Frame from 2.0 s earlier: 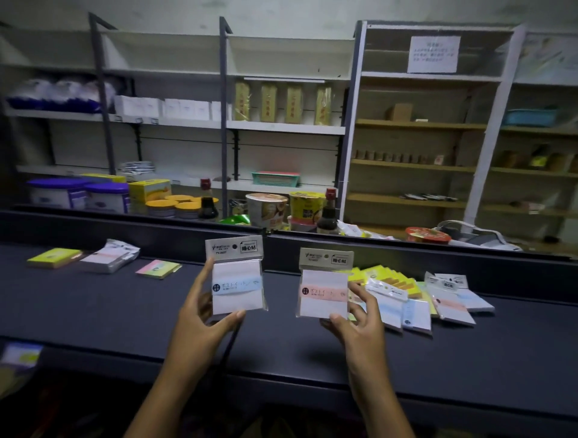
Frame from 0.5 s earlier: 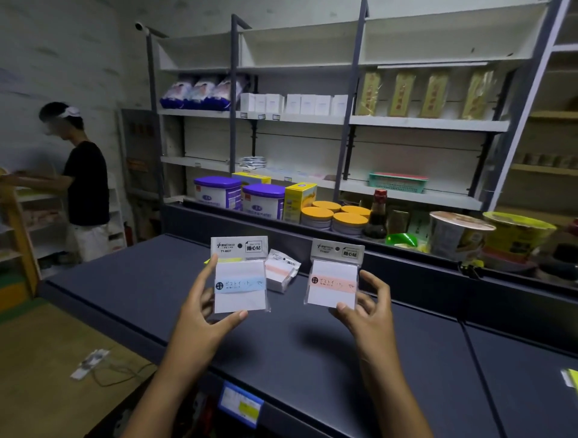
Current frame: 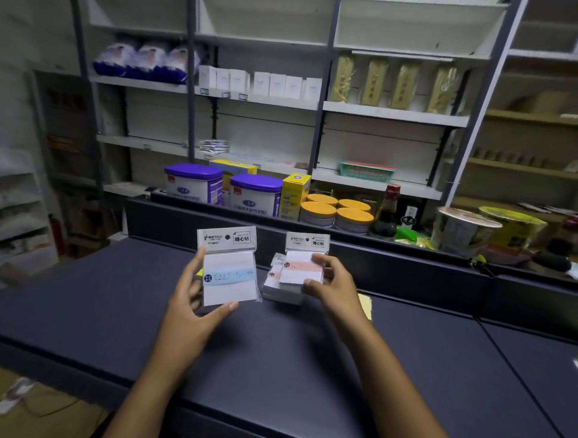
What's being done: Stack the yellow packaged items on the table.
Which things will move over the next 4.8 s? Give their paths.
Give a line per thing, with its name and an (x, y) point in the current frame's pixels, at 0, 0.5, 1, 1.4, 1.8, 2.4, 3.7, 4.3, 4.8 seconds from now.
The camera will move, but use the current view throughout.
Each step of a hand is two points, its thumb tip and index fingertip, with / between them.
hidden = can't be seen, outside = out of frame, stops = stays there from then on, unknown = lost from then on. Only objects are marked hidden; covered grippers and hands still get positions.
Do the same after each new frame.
white notepad pack with blue band: (228, 269) (207, 260) (246, 258) (353, 269) (414, 303) (421, 316) stops
white notepad pack with pink band: (303, 262) (288, 269) (284, 265) stops
left hand: (236, 306)/(211, 248) (211, 295)/(185, 239) (251, 294)/(230, 237) (359, 308)/(342, 249) (425, 330)/(404, 280) (432, 334)/(407, 295) outside outside outside
right hand: (306, 285)/(311, 258) (289, 280)/(293, 266) (327, 285)/(330, 273) (411, 298)/(417, 286) (457, 304)/(460, 299) (460, 305)/(460, 300) outside outside outside

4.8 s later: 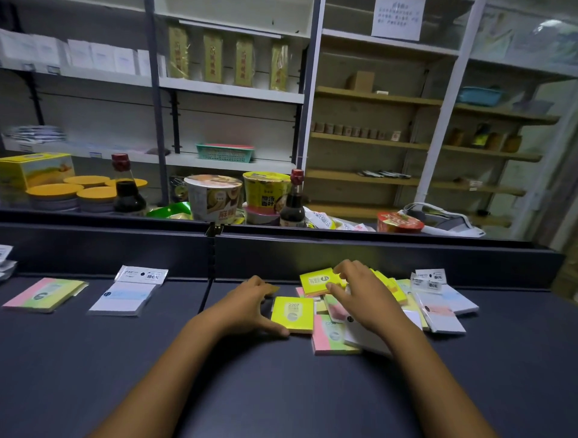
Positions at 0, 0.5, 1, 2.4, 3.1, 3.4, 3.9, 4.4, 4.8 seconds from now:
yellow sticky note pack: (293, 314) (281, 255) (269, 238) (237, 270) outside hidden hidden outside outside
yellow sticky note pack: (321, 281) (319, 281) (318, 281) (310, 283) (262, 408) outside outside outside outside
left hand: (289, 333)/(280, 286) (281, 282)/(269, 240) (269, 261)/(253, 213) (242, 296)/(214, 240) outside outside unknown
right hand: (327, 281)/(335, 273) (323, 262)/(330, 257) (304, 280)/(336, 275) (320, 291)/(323, 284) outside/(280, 409) outside outside outside outside

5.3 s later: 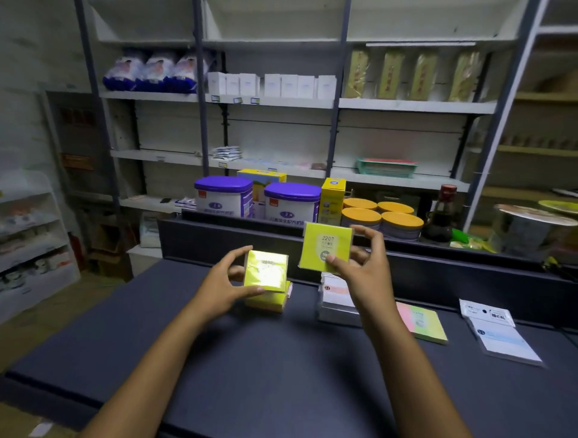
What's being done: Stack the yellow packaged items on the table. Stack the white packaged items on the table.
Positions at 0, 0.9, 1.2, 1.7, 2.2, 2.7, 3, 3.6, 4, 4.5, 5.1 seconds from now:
yellow sticky note pack: (266, 272) (266, 284) (258, 287) (258, 287) hidden hidden hidden hidden hidden hidden hidden
yellow sticky note pack: (326, 247) (302, 247) (300, 260) (271, 275) (269, 280) stops
left hand: (262, 292)/(254, 248) (262, 297)/(263, 266) (254, 264)/(250, 246) (239, 258)/(239, 244) (237, 259)/(238, 248) (268, 264)/(270, 255) (372, 289)/(370, 278) outside outside outside outside
right hand: (327, 258)/(349, 231) (302, 251)/(323, 232) (304, 257)/(320, 243) (272, 273)/(278, 267) (269, 277)/(276, 274) (324, 279)/(333, 264) (440, 329)/(456, 321) outside outside outside outside

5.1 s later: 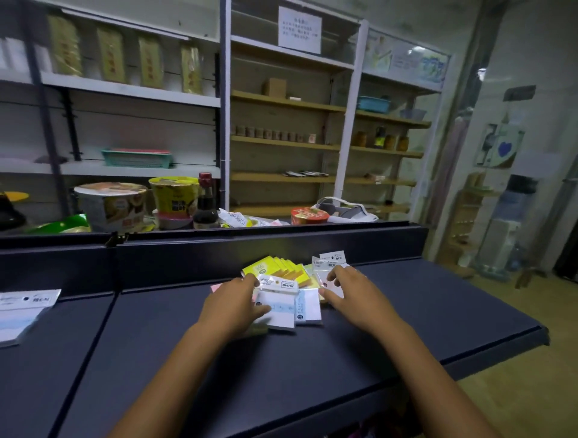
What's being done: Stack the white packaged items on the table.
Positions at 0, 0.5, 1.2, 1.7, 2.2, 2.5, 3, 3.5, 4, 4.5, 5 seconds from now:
white notepad pack with blue band: (276, 304) (282, 302) (284, 255) (275, 249) (274, 252) (229, 277) outside outside outside outside outside
white notepad pack with pink band: (329, 280) (329, 280) (337, 282) (334, 283) (342, 274) (322, 288) (172, 356) outside outside outside outside
left hand: (269, 303)/(259, 279) (283, 317)/(262, 285) (283, 263)/(280, 262) (277, 274)/(274, 255) (269, 276)/(253, 255) (220, 310)/(212, 300) outside outside outside outside outside
right hand: (321, 287)/(329, 279) (332, 279)/(337, 272) (345, 277)/(349, 270) (333, 299)/(342, 283) (355, 289)/(360, 271) (340, 315)/(345, 286) (191, 400)/(189, 359) outside outside outside outside

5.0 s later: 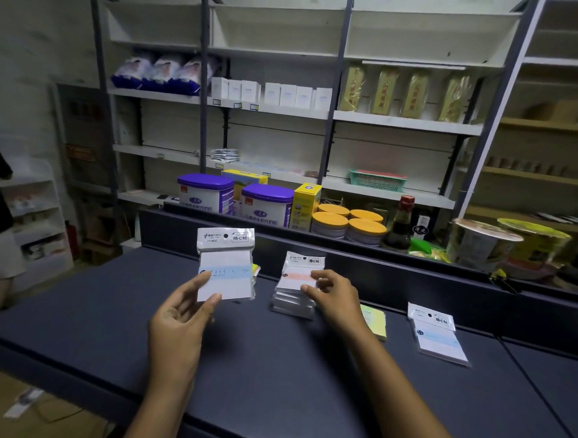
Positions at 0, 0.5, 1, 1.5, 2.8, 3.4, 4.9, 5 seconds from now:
white notepad pack with blue band: (226, 266) (280, 265) (427, 295) (438, 328) stops
left hand: (218, 297)/(208, 274) (273, 295)/(267, 272) (427, 320)/(422, 293) (442, 339)/(430, 316) outside outside outside outside
right hand: (303, 286)/(310, 275) (344, 297)/(348, 282) (472, 316)/(477, 308) (493, 320)/(495, 312) outside outside outside outside

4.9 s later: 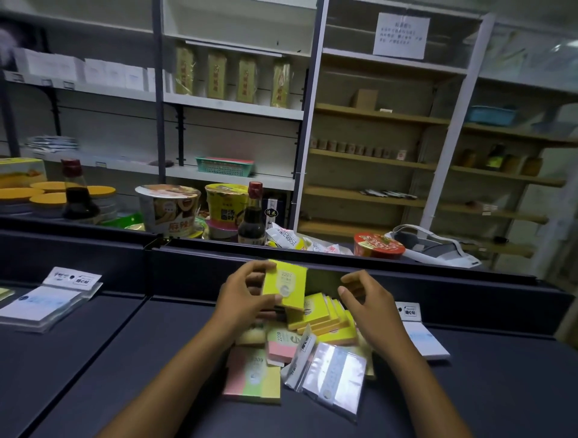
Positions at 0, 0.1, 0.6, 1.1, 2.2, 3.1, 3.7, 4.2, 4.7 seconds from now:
yellow sticky note pack: (284, 284) (277, 269) (264, 250) (265, 252) (134, 312) hidden outside outside outside
yellow sticky note pack: (310, 310) (310, 310) (306, 312) (307, 316) (270, 316) outside outside outside outside
left hand: (279, 301)/(275, 271) (274, 287)/(266, 255) (263, 269)/(249, 234) (265, 271)/(250, 235) (126, 347)/(104, 300) unknown
right hand: (341, 288)/(341, 283) (337, 290)/(338, 285) (305, 315)/(317, 287) (306, 332)/(320, 297) (272, 350)/(298, 295) outside outside outside outside

